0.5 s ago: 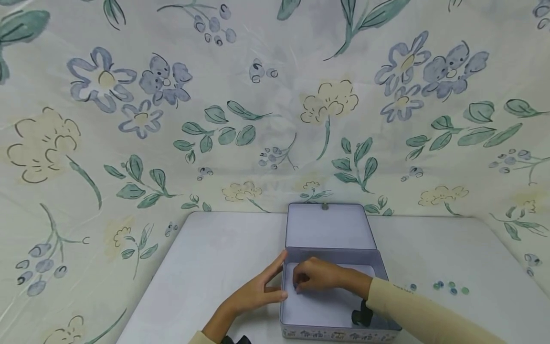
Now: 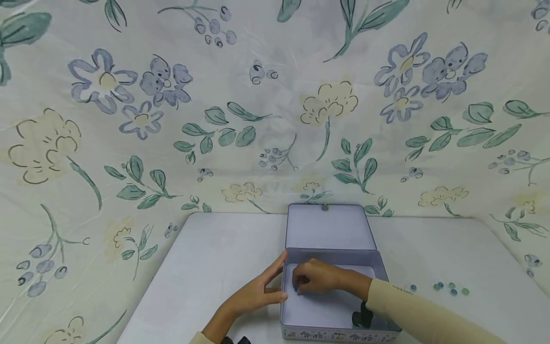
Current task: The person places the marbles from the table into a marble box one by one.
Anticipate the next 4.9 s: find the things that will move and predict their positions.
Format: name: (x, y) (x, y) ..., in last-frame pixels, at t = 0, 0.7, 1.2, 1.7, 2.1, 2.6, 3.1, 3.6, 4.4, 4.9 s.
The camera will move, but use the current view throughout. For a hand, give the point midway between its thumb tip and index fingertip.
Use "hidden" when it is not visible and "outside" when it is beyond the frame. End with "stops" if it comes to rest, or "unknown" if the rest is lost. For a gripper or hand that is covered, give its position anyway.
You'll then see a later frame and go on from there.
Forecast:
blue glass marble: (297, 290) (297, 287) (298, 286) (356, 294) stops
right hand: (282, 288) (282, 288) (284, 281) (311, 261) (355, 251) (402, 251) (441, 260) (448, 277) (444, 286) (446, 285)

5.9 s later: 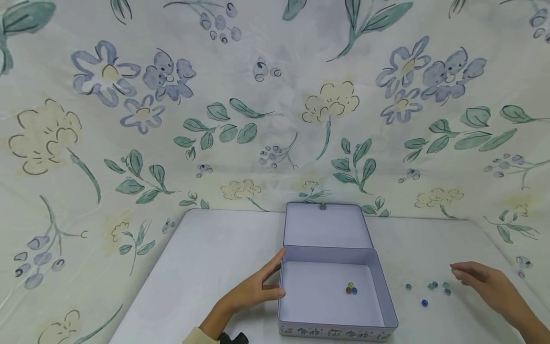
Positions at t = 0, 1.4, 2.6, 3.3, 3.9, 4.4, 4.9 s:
light green glass marble: (452, 269) (350, 248) (309, 267) (308, 275) (310, 279) stops
right hand: (434, 267) (332, 248) (292, 267) (291, 273) (292, 277) stops

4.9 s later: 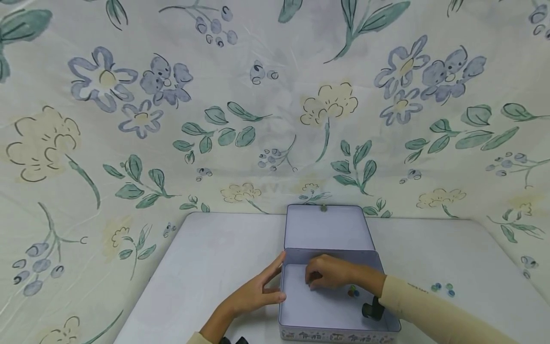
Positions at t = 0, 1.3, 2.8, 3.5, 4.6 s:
light green glass marble: (309, 286) (344, 292) stops
right hand: (295, 284) (294, 269) (402, 244) (431, 265) (427, 281)

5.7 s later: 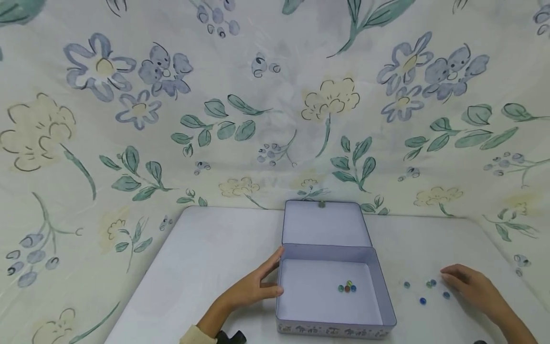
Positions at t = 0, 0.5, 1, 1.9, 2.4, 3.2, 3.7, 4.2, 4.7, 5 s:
teal glass marble: (443, 278) (442, 265) (417, 252) (359, 249) (335, 247) (306, 264) (304, 272) (307, 278) stops
right hand: (424, 272) (422, 260) (399, 248) (343, 246) (319, 245) (290, 265) (291, 271) (293, 278) stops

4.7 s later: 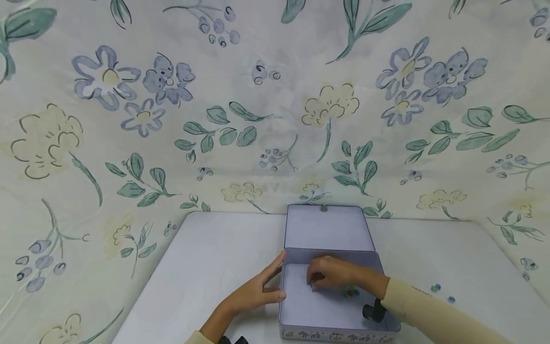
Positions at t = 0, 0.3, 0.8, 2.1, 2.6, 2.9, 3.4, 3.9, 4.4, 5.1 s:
teal glass marble: (310, 285) (310, 286) (311, 287) (342, 297) stops
right hand: (296, 284) (296, 286) (296, 286) (346, 255) (389, 250) (403, 255) (397, 263) (391, 276) (390, 281) (390, 289)

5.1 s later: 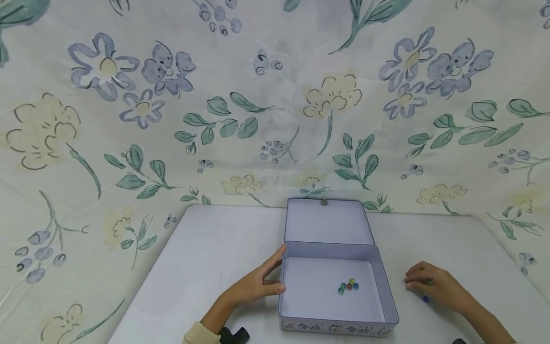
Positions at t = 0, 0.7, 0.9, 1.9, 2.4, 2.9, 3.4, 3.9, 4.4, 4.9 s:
teal glass marble: (408, 283) (406, 274) (404, 265) (375, 244) (348, 243) (326, 247) (306, 257) (298, 270) (298, 276) (300, 282)
right hand: (389, 282) (388, 271) (387, 264) (359, 244) (333, 242) (310, 248) (290, 257) (284, 269) (284, 273) (285, 280)

